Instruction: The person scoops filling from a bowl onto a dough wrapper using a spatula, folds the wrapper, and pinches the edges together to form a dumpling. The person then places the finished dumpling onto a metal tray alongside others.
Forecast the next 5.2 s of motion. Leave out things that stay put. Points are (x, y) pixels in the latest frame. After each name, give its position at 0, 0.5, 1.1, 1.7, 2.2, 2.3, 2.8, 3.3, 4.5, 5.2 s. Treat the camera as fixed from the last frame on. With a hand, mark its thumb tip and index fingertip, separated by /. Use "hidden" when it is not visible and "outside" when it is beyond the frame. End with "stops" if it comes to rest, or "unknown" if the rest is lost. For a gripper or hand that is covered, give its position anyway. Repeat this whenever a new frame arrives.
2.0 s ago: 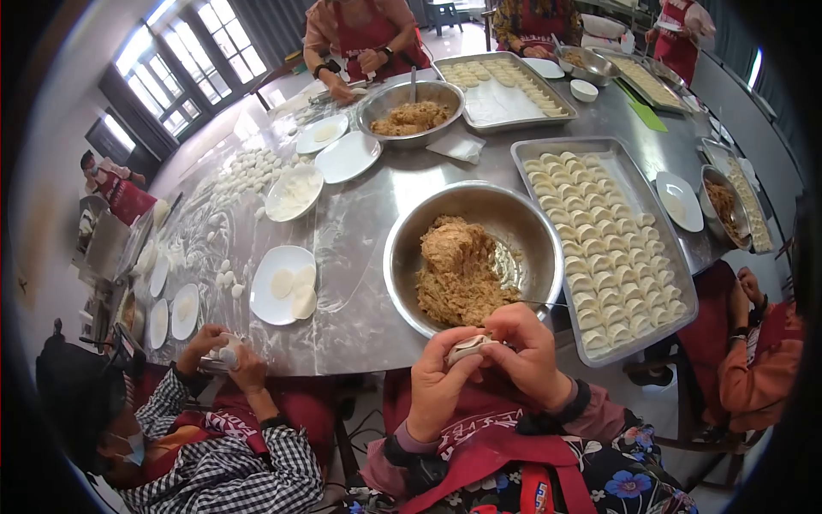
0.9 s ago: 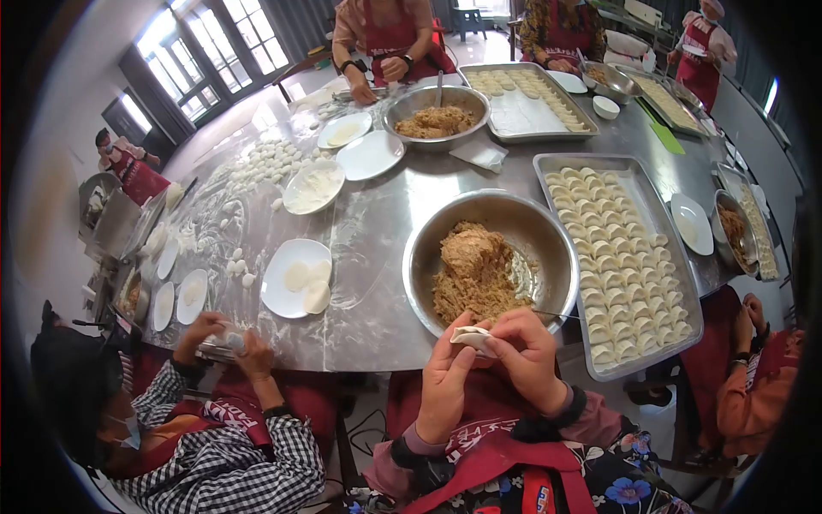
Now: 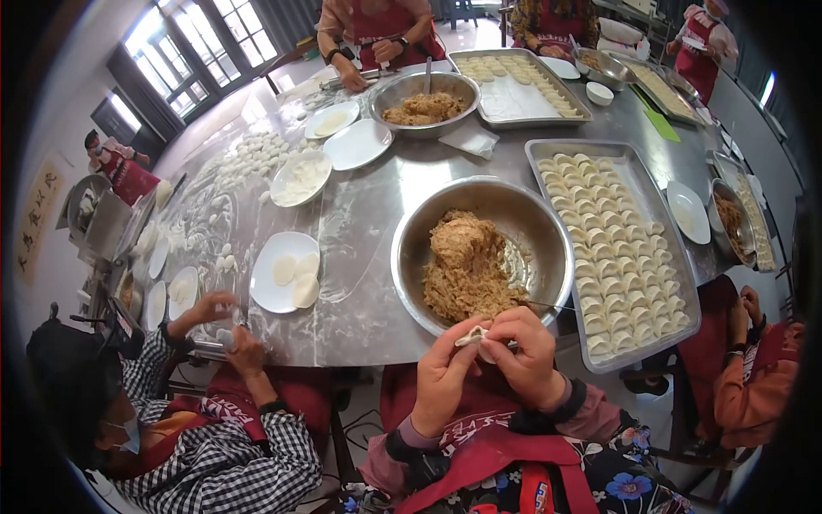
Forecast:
pleated crescent dumpling: (475, 339) (476, 343) (484, 344) (486, 345) (492, 340) (491, 338) (491, 348) (504, 355) (505, 349) (511, 347)
left hand: (472, 347)/(472, 320) (477, 346)/(471, 316) (481, 349)/(482, 323) (483, 351)/(485, 323) (490, 355)/(481, 315) (492, 359)/(485, 319) (485, 358)/(470, 315) (496, 361)/(499, 338) (498, 360)/(500, 328) (467, 344)/(504, 324)
right hand: (484, 341)/(491, 335) (489, 342)/(493, 334) (489, 340)/(495, 331) (487, 345)/(492, 337) (495, 335)/(500, 327) (494, 339)/(500, 331) (484, 355)/(480, 324) (499, 358)/(494, 350) (512, 345)/(508, 328) (517, 349)/(513, 326)

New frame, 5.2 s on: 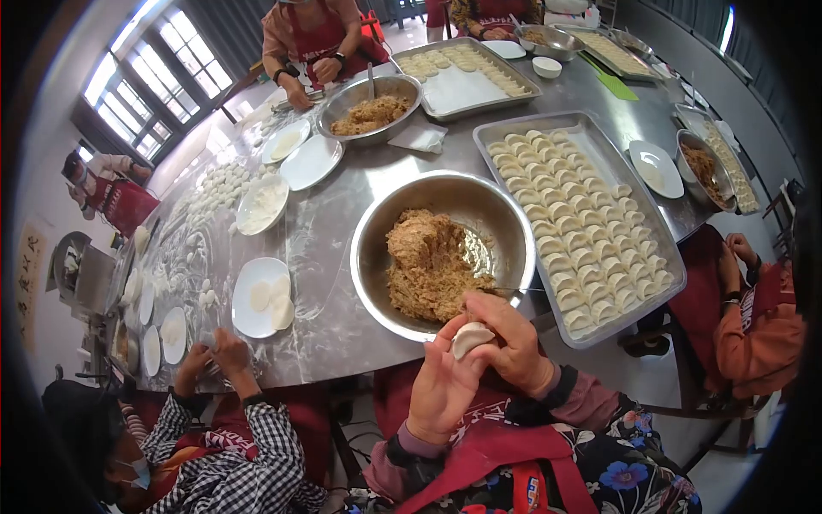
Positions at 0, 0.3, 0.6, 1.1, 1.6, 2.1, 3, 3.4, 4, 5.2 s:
pleated crescent dumpling: (471, 338) (461, 344) (450, 349) (442, 357) hidden hidden (497, 345) (553, 325) (623, 172) hidden
left hand: (424, 342)/(464, 316) (432, 340)/(466, 316) (431, 340)/(462, 318) (431, 334)/(469, 321) (435, 334)/(474, 332) (442, 340)/(476, 337) (440, 335)/(486, 315) (461, 334)/(492, 303) (393, 311)/(414, 295) (271, 333)/(277, 319)
right hand: (477, 339)/(470, 316) (473, 341)/(465, 318) (466, 344)/(455, 326) (461, 351)/(449, 344) (459, 368)/(454, 364) (454, 375)/(449, 362) (486, 350)/(484, 318) (535, 329)/(528, 307) (623, 169)/(620, 164) (613, 179)/(609, 178)

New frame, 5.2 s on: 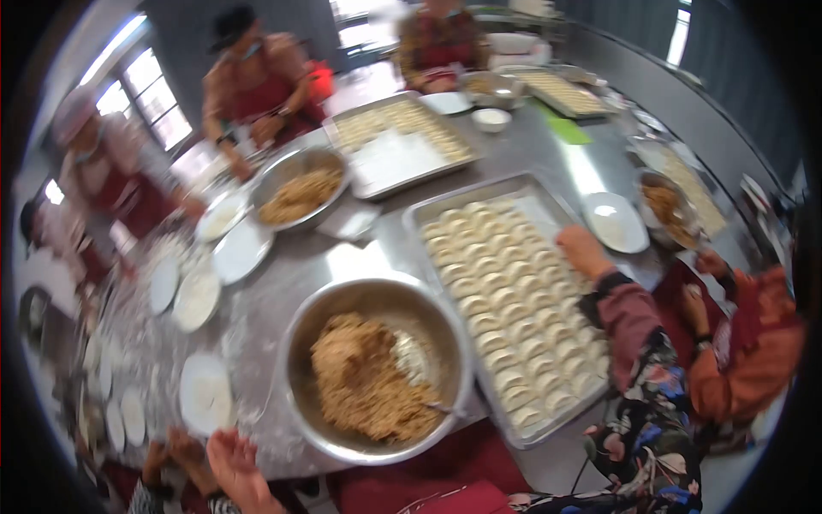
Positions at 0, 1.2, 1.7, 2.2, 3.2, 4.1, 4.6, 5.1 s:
round dough wrapper / dumpling: hidden (220, 410) (243, 446) (250, 440) (265, 451) (284, 469) (293, 471) (317, 455)
flat metal filling spatula: (446, 410) (446, 410) (446, 410) (450, 403) (426, 400) (434, 393) (437, 396) (358, 474)
left hand: (213, 448)/(217, 430) (226, 420)/(222, 405) (229, 446)/(237, 429) (222, 441)/(247, 413) (259, 450)/(258, 436) (273, 471)/(276, 453) (274, 474)/(287, 451) (269, 458)/(319, 424)
right hand: (565, 246)/(562, 245) (567, 388)/(556, 384) (506, 424)/(497, 416) (502, 424)/(494, 419) (440, 403)/(440, 397) (443, 389)/(441, 388) (454, 393)/(444, 390) (404, 503)/(379, 501)

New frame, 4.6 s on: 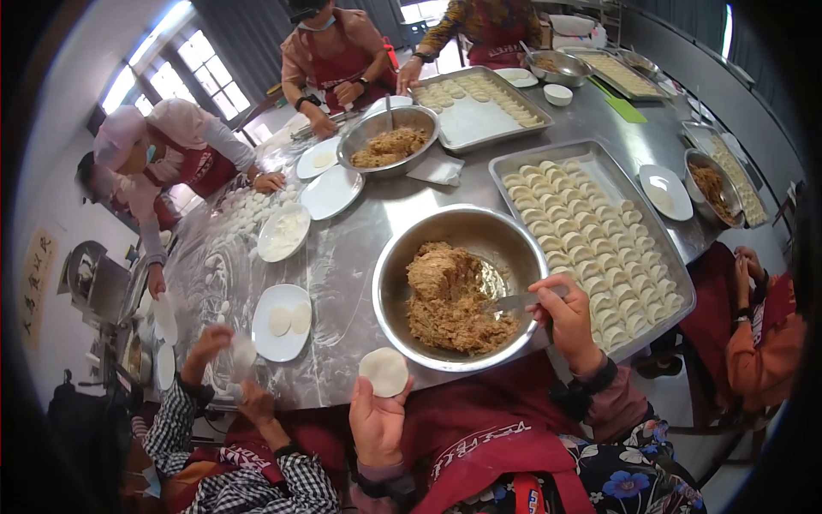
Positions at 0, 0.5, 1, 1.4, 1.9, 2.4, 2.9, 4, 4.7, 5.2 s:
round dough wrapper / dumpling: (383, 371) (422, 341) (419, 352) (426, 354) (428, 354) (415, 362) (469, 365) (461, 368) (454, 367) (452, 369)
flat metal filling spatula: (524, 299) (455, 363) (467, 341) (472, 342) (477, 332) (526, 331) (530, 324) stops
left hand: (359, 378)/(375, 357) (367, 350)/(418, 321) (367, 356)/(413, 330) (379, 358)/(419, 333) (382, 359)/(421, 332) (368, 366)/(405, 343) (424, 355)/(464, 340) (472, 381)/(460, 348) (457, 380)/(445, 348) (460, 378)/(450, 350)
right hand: (541, 292)/(532, 291) (492, 396)/(474, 386) (517, 334)/(503, 328) (514, 325)/(501, 323) (515, 309)/(502, 310) (547, 328)/(539, 321) (517, 367)/(512, 353) (476, 368)/(478, 359) stops

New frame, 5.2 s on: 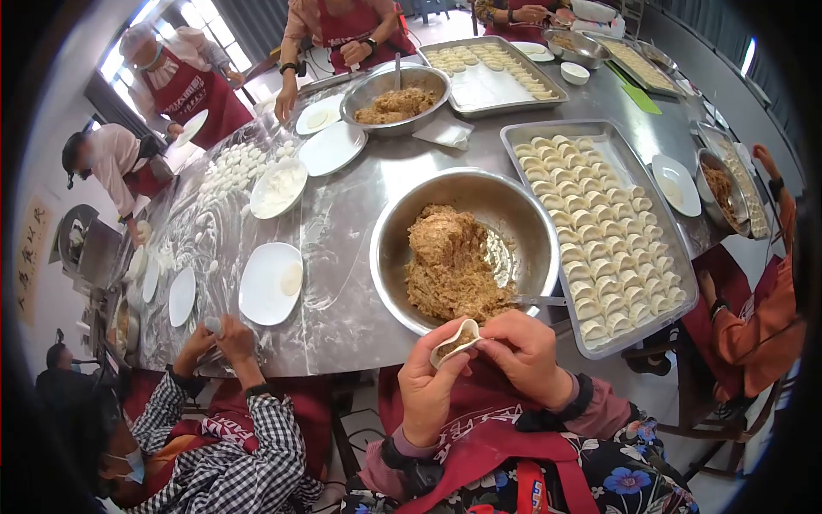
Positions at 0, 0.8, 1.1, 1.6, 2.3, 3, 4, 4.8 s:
left hand: (464, 353)/(456, 322) (463, 357)/(460, 331) (458, 353)/(447, 316) (477, 361)/(469, 328) (479, 360)/(463, 316) (473, 355)/(472, 327) (470, 351)/(459, 316) (470, 355)/(463, 320)

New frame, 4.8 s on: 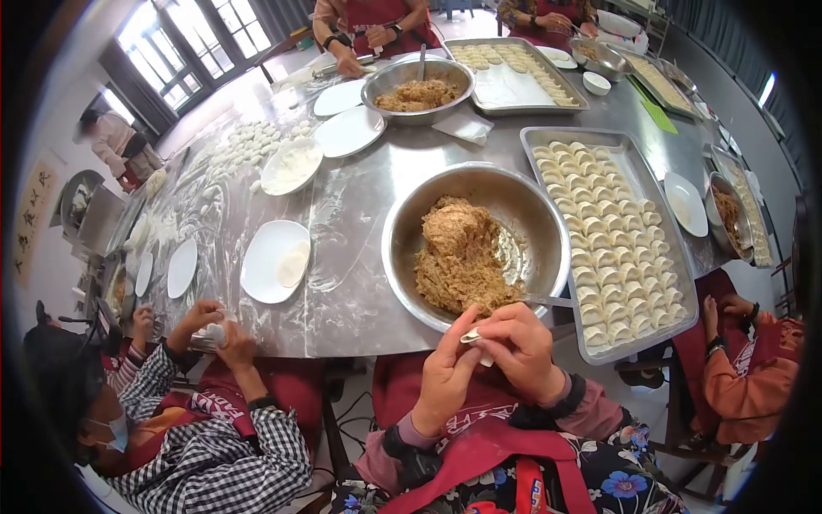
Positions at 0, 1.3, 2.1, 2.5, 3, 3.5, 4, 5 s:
round dough wrapper / dumpling: (475, 341) (470, 344) (497, 348) (511, 336) (497, 341) (506, 334) (516, 342) hidden
left hand: (478, 348)/(474, 312) (476, 355)/(467, 312) (491, 349)/(491, 315) (507, 343)/(511, 317) (503, 355)/(492, 319) (485, 333)/(503, 309) (478, 332)/(514, 314) (477, 321)/(520, 319)
right hand: (483, 337)/(486, 329) (474, 346)/(476, 337) (494, 348)/(484, 326) (502, 346)/(496, 334) (500, 345)/(495, 332) (515, 326)/(506, 313) (528, 332)/(519, 316) (502, 352)/(495, 347)

